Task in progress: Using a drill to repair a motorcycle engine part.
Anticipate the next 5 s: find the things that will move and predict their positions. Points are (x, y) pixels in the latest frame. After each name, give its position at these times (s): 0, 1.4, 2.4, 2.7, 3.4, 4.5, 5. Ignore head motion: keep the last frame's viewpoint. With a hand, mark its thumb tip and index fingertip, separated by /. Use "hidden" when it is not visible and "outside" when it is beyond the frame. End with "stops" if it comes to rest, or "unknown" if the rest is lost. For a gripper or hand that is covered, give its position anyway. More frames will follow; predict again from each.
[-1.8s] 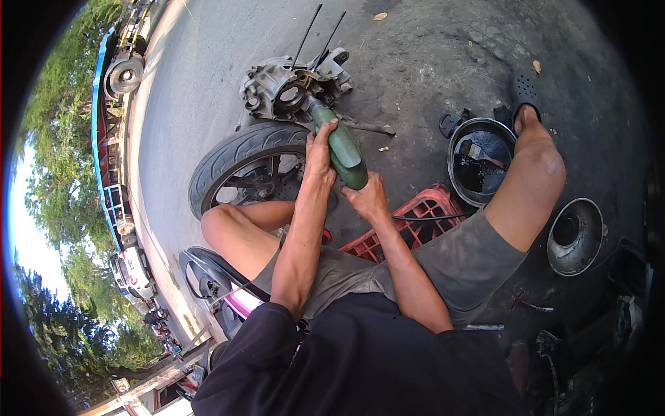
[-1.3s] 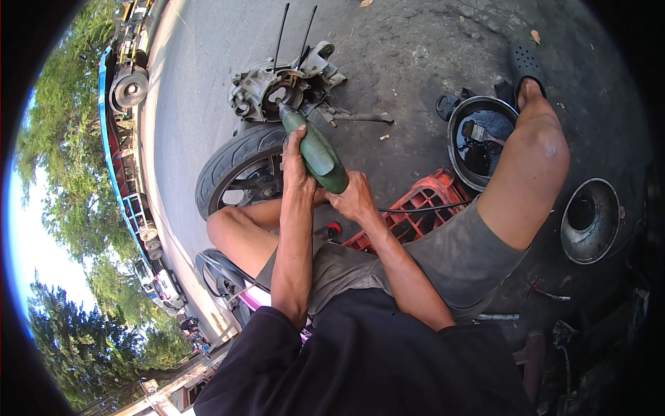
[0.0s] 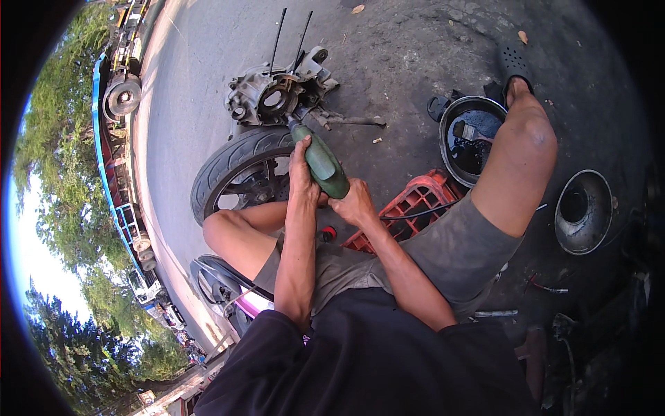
left hand: (306, 139)/(316, 140) (320, 134)/(316, 138) (322, 132)/(311, 140) (319, 130)/(311, 137) (318, 132)/(314, 137) (310, 127)/(316, 132) (313, 127)/(316, 134)

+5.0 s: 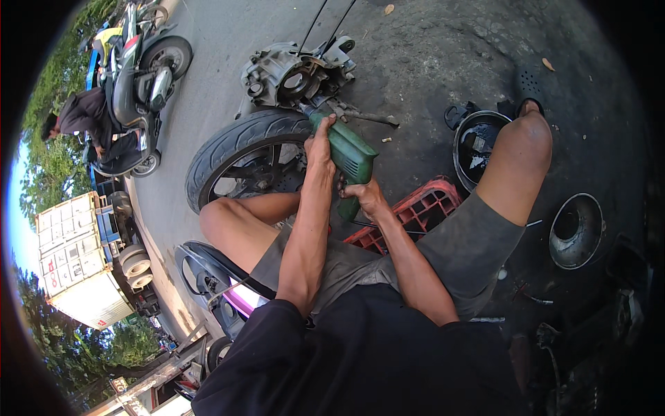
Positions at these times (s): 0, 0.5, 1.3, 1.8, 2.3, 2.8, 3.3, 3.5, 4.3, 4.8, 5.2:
green electric drill: (351, 151) (352, 152) (361, 145) (362, 148) (363, 140) (367, 144) (368, 142) (370, 140) (370, 133) (374, 140) (370, 146)
left hand: (333, 116)/(332, 124) (335, 117)/(333, 125) (345, 111)/(341, 120) (343, 112)/(340, 122) (343, 108)/(338, 120) (346, 111)/(339, 124) (347, 110)/(342, 120) (345, 110)/(337, 121) (350, 103)/(322, 127) (349, 111)/(335, 126) (345, 119)/(348, 128)
right hand: (345, 191)/(341, 179) (347, 193)/(342, 179) (356, 183)/(348, 173) (356, 185)/(349, 175) (361, 180)/(353, 171) (365, 183)/(356, 175) (367, 181)/(357, 171) (368, 178)/(358, 168) (375, 168)/(364, 159) (377, 177)/(366, 170) (372, 187)/(363, 177)

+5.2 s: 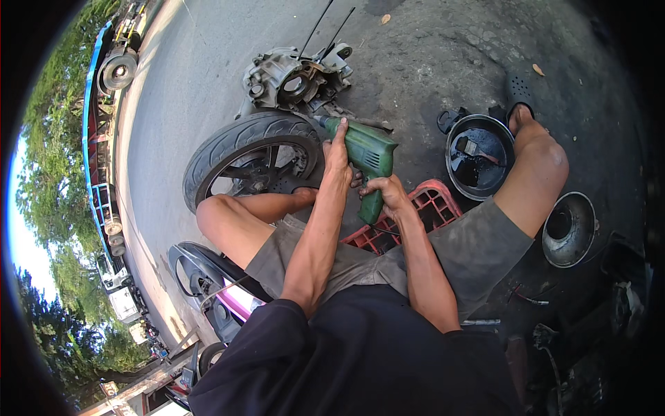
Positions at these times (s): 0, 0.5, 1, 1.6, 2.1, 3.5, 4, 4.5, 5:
green electric drill: (367, 149) (354, 149) (344, 154) (343, 152) (342, 150) (349, 152) (346, 148) (352, 139) (345, 141)
left hand: (343, 122)/(346, 132) (325, 120)/(339, 123) (311, 126)/(330, 125) (310, 125)/(327, 126) (307, 125)/(323, 127) (311, 128)/(325, 127) (308, 122)/(316, 126) (316, 112)/(321, 118) (308, 114)/(323, 117)
right hand: (368, 186)/(360, 178) (355, 191)/(350, 181) (350, 195)/(348, 189) (348, 193)/(346, 187) (346, 193)/(344, 186) (354, 197)/(352, 190) (355, 195)/(348, 180) (357, 188)/(350, 172) (350, 188)/(348, 180)

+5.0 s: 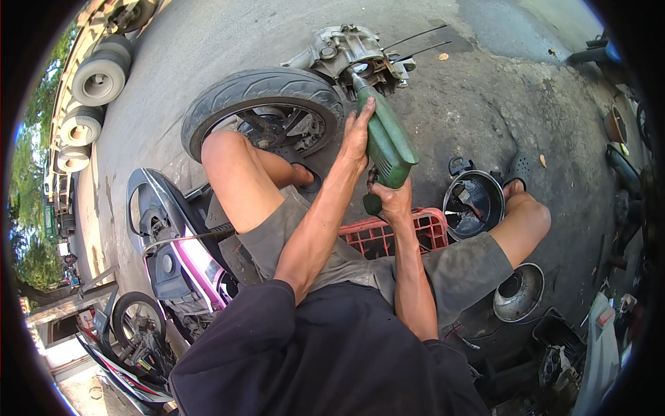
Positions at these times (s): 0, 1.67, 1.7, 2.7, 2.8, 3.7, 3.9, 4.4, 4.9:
green electric drill: (388, 141) (375, 147) (377, 148) (387, 160) (388, 160) (421, 147) (421, 144) stops
left hand: (369, 101)/(369, 109) (356, 109)/(375, 117) (358, 110)/(376, 118) (372, 129)/(380, 133) (373, 128)/(381, 133) (417, 112)/(417, 121) (418, 109)/(417, 119) stops
right hand: (374, 186)/(374, 178) (366, 190)/(369, 187) (367, 191)/(370, 187) (374, 196)/(375, 189) (376, 197)/(376, 189) (397, 172)/(399, 171) (397, 170)/(401, 165) (396, 169)/(399, 166) (399, 166)/(402, 162)

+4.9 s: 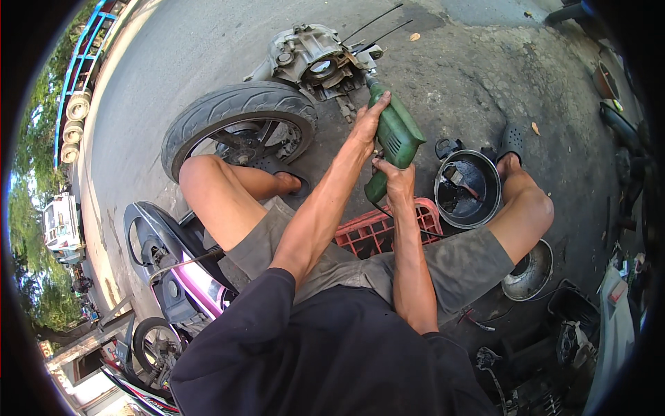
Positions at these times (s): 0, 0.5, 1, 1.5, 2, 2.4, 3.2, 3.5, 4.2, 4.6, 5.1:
green electric drill: (396, 130) (398, 137) (405, 151) (413, 159) (416, 159) (419, 160) stops
left hand: (388, 94)/(391, 104) (388, 104)/(391, 114) (364, 88)/(350, 88) (356, 72)/(355, 75) (364, 74)/(358, 75) (370, 88)/(365, 86) (369, 78)/(363, 77) (368, 77)/(365, 78) (369, 79)/(362, 80) (369, 96)/(364, 97) (369, 78)/(362, 76)
right hand: (376, 160)/(379, 156) (380, 168)/(381, 160) (388, 179)/(389, 169) (397, 183)/(396, 175) (403, 185)/(403, 176) (405, 186)/(405, 178) stops

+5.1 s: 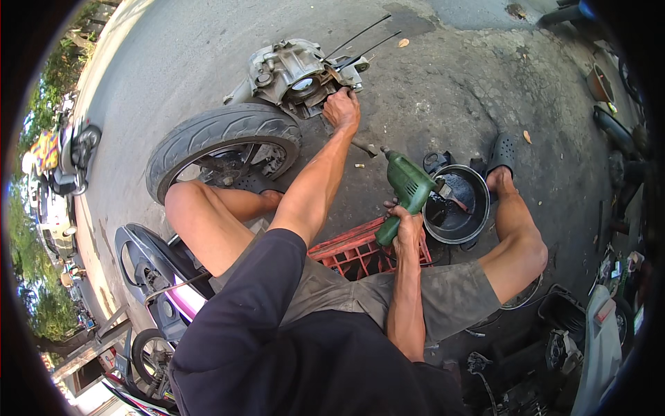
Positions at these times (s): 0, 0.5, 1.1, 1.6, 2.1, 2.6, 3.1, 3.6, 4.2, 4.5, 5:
green electric drill: (408, 182) (408, 182) (409, 181) (396, 172) (387, 169) (386, 160) (383, 157) (383, 154) (383, 145) (384, 148) (386, 156)
left hand: (355, 91)/(348, 89) (357, 92)/(348, 94) (373, 166)/(376, 177) (384, 137)/(393, 147) (380, 137)/(379, 144) (378, 127)/(374, 133) (374, 124)/(370, 131) (373, 121)/(370, 128) (375, 112)/(374, 120) (376, 117)/(375, 125) (377, 123)/(377, 131)
right hand: (393, 208)/(395, 198) (394, 210)/(396, 199) (391, 209)/(394, 197) (377, 202)/(378, 190) (372, 194)/(372, 186) (374, 184)/(370, 178) (372, 181)/(370, 175) (371, 179)/(369, 173) (369, 168)/(367, 164) (369, 173)/(367, 169) (370, 180)/(368, 176)

